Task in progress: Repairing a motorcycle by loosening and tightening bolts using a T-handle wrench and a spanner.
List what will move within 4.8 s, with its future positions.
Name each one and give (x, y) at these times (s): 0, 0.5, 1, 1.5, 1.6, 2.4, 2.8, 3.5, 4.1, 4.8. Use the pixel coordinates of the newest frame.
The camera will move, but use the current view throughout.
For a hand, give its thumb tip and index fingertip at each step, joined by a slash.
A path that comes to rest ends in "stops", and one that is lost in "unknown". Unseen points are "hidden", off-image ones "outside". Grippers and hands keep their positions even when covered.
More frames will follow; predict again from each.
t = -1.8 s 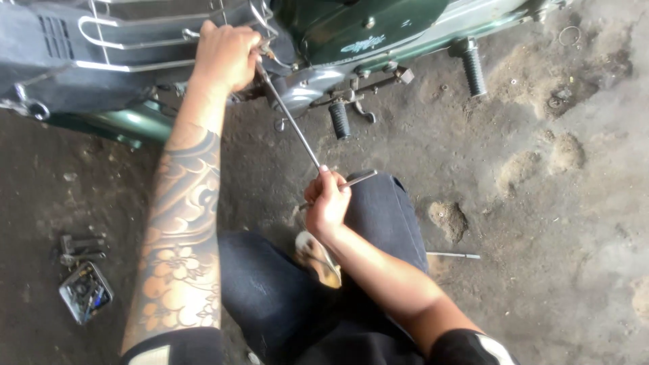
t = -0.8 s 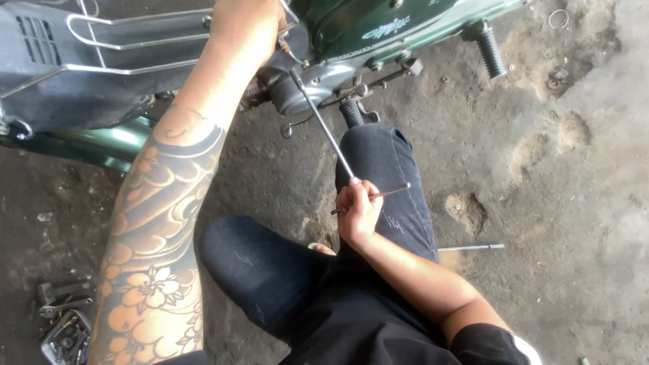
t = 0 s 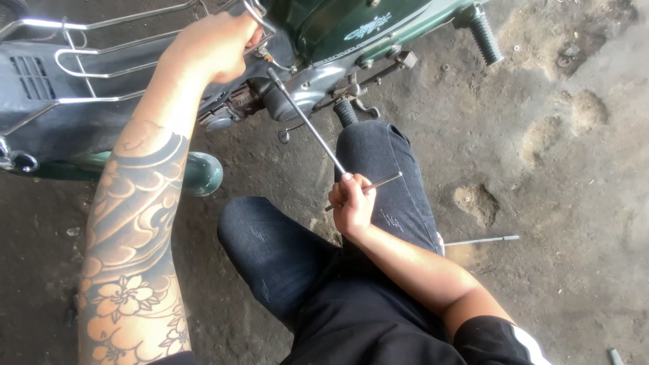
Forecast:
steel T-handle socket wrench: (316, 134) (311, 125) (307, 122) (308, 122) (305, 121) (326, 116) (324, 121) (344, 118) (323, 128) (342, 114)
metal spanner: hidden hidden (270, 36) (268, 37) (267, 39) (268, 42) (263, 40) (269, 16) hidden hidden
left hand: (225, 59)/(249, 47) (241, 61)/(246, 46) (250, 54)/(253, 39) (256, 55)/(254, 43) (256, 54)/(251, 45) (259, 57)/(253, 47) (256, 56)/(247, 50) (266, 53)/(252, 52) stops
right hand: (345, 177)/(357, 199) (342, 175)/(354, 193) (338, 172)/(346, 190) (339, 168)/(346, 187) (334, 174)/(345, 193) (379, 155)/(382, 166) (342, 167)/(379, 137) (371, 163)/(431, 139) (351, 182)/(350, 177) (388, 144)/(415, 115)

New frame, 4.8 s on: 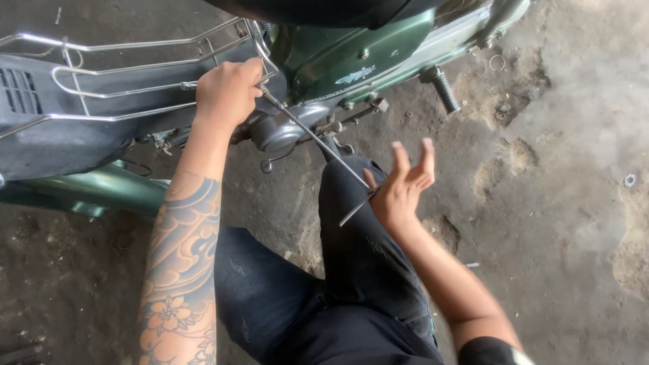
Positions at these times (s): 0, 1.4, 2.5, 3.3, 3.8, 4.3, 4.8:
steel T-handle socket wrench: (324, 145) (299, 155) (311, 158) (294, 161) (308, 153) (310, 160) (301, 163)
left hand: (253, 89)/(247, 84) (237, 88)/(248, 85) (241, 90)/(253, 82) (242, 91)/(256, 84) (246, 89)/(258, 79) (248, 88)/(257, 75) (248, 89)/(256, 74)
right hand: (365, 174)/(391, 149) (316, 227)/(322, 218) (343, 219)/(329, 219) (309, 222)/(306, 211) (338, 202)/(332, 192) (355, 219)/(377, 197) (338, 215)/(334, 206)

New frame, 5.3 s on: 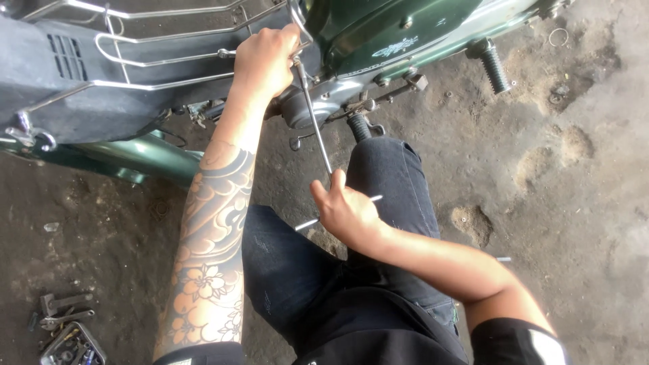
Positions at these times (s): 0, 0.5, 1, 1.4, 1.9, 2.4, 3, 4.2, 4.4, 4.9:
steel T-handle socket wrench: (319, 140) (336, 125) (323, 138) (321, 137) (326, 136) (323, 138) (332, 139) (474, 157) (465, 169) (423, 155)
left hand: (280, 58)/(289, 45) (286, 56)/(293, 40) (281, 56)/(289, 44) (284, 57)/(293, 44) (284, 57)/(292, 47) (280, 54)/(291, 44) (281, 57)/(288, 47) (279, 57)/(283, 63) (278, 59)/(285, 62) (263, 73)/(272, 65)
right hand: (325, 196)/(328, 190) (359, 186)/(352, 180) (351, 195)/(366, 183) (353, 194)/(360, 187) (357, 199)/(358, 204) (349, 190)/(343, 173) (352, 183)/(354, 194) (447, 188)/(454, 196) (436, 195)/(443, 203) (441, 207)/(430, 222)

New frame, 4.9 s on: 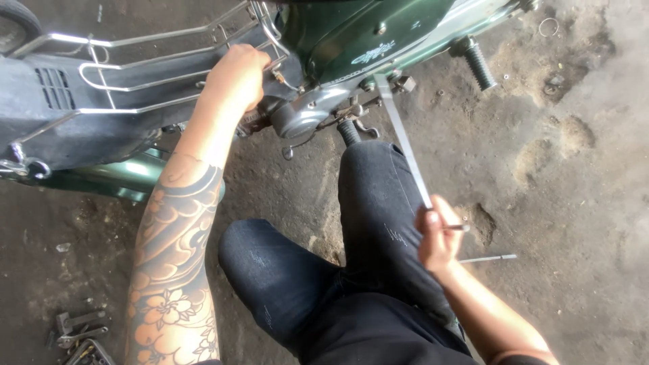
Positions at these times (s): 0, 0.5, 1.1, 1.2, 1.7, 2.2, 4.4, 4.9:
steel T-handle socket wrench: (411, 162) (356, 164) (404, 179) (455, 176) (472, 184) (469, 185) (448, 182) (448, 182)
metal spanner: hidden hidden hidden hidden (279, 87) (274, 80) (300, 83) (315, 113)
left hand: (251, 91)/(259, 83) (252, 79)/(276, 71) (261, 73)/(257, 71) (263, 70)/(253, 68) (296, 78)/(287, 86) (283, 73)/(283, 95) unknown
right hand: (431, 213)/(423, 228) (367, 215)/(380, 232) (431, 233)/(423, 231) (469, 229)/(459, 237) (436, 214)/(443, 214) (433, 219)/(440, 214) (283, 93)/(297, 89) (294, 106)/(313, 116)

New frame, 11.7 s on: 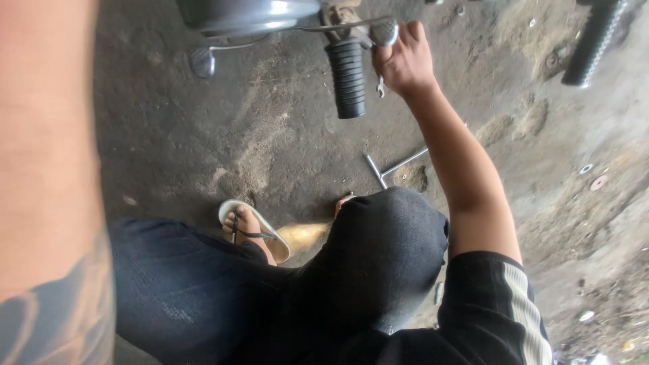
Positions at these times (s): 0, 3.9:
right hand: (382, 42)/(378, 39) (385, 178)/(386, 170)

